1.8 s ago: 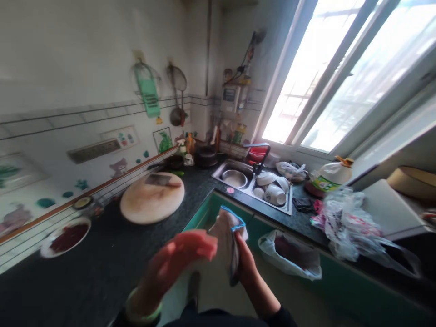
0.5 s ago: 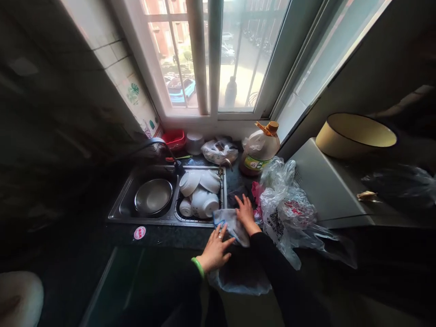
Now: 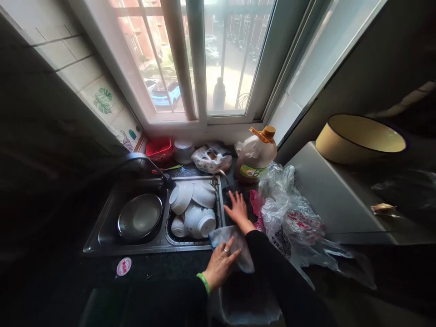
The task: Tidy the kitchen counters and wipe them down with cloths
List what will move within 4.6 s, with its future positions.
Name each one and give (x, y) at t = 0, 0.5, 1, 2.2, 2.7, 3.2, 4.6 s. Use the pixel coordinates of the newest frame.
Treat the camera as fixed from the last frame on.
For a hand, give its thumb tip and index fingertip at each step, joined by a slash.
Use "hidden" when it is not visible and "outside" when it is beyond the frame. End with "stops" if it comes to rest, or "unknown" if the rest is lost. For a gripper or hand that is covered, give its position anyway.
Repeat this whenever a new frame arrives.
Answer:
bunch of translucent plastic bags: (293, 227) (293, 227) (293, 227) (266, 244) (265, 255) (258, 274) (254, 276)
left hand: (231, 263)/(239, 251) (230, 255)/(238, 249) (253, 246)/(247, 224) (279, 255)/(277, 253) (254, 272)/(239, 271) (228, 260)/(231, 258) (234, 264)/(236, 245)
right hand: (229, 205)/(230, 194) (234, 200)/(229, 192) (290, 240)/(306, 232) (310, 250)/(300, 245) (305, 255)/(300, 245) unknown

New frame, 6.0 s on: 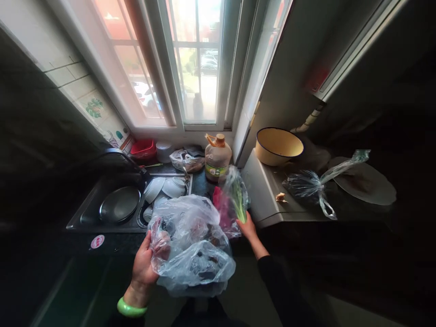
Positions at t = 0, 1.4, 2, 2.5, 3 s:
bunch of translucent plastic bags: (192, 243) (8, 314) outside outside outside
left hand: (154, 233)/(161, 220) outside outside unknown

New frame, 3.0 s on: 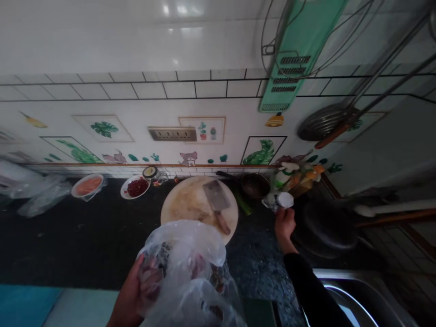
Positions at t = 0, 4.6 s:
bunch of translucent plastic bags: (191, 277) outside
small clear container with white top: (283, 202) (167, 193)
left hand: (151, 256)/(151, 266) outside

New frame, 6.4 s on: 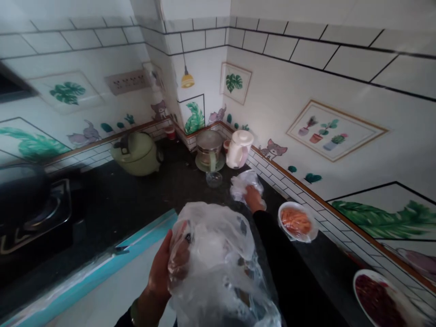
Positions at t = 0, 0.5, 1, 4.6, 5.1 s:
bunch of translucent plastic bags: (218, 268) (208, 267) (198, 265) hidden hidden
crumpled clear plastic bag: (245, 186) (223, 202) (210, 216) hidden hidden
right hand: (245, 195)/(244, 189) (217, 221)/(217, 222) (183, 211)/(184, 209) unknown

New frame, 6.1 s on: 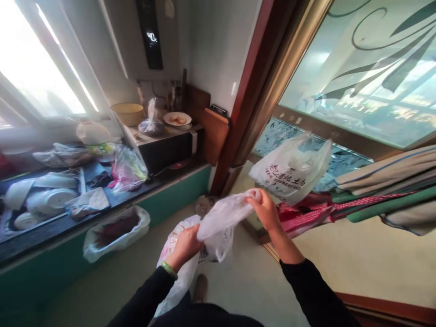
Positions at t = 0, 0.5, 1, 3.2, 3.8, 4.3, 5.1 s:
white cloth with blue trim: (89, 203) (89, 203) (89, 203) (89, 203) (90, 209) (84, 205) (28, 227)
bunch of translucent plastic bags: (198, 238) (231, 184) (231, 149) hidden hidden hidden hidden
small dark cloth: (100, 180) (100, 180) (100, 180) (100, 180) (100, 180) (97, 185) (90, 207)
left hand: (199, 240)/(202, 233) (235, 172)/(234, 170) (259, 123)/(257, 132) (115, 223)/(112, 221) (88, 210)/(74, 216) (79, 200)/(79, 203) (16, 227)/(24, 228)
right hand: (248, 197)/(250, 193) (232, 159)/(231, 159) (275, 129)/(279, 131) unknown

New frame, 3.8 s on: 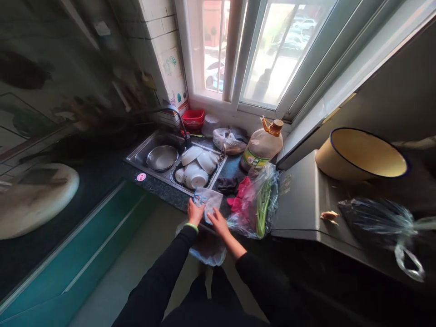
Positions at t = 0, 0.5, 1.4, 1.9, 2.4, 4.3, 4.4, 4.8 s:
white cloth with blue trim: (207, 202) (207, 210) (176, 190) (183, 186) (232, 167) stops
small dark cloth: (228, 185) (227, 182) (207, 200) (211, 207) (216, 214) (232, 165) stops
pink cloth: (240, 198) (240, 198) (240, 198) (240, 198) (240, 198) hidden (190, 179) (220, 210)
left hand: (205, 206)/(197, 199) (206, 213)/(205, 209) (172, 193)/(174, 192) (176, 188)/(179, 187) (226, 170)/(224, 164) unknown
right hand: (208, 214)/(211, 206) (219, 185)/(224, 180) (209, 212)/(205, 198) (215, 200)/(213, 190) (214, 223)/(217, 212) (234, 172)/(232, 166) (230, 171)/(231, 164) (222, 204)/(221, 203)

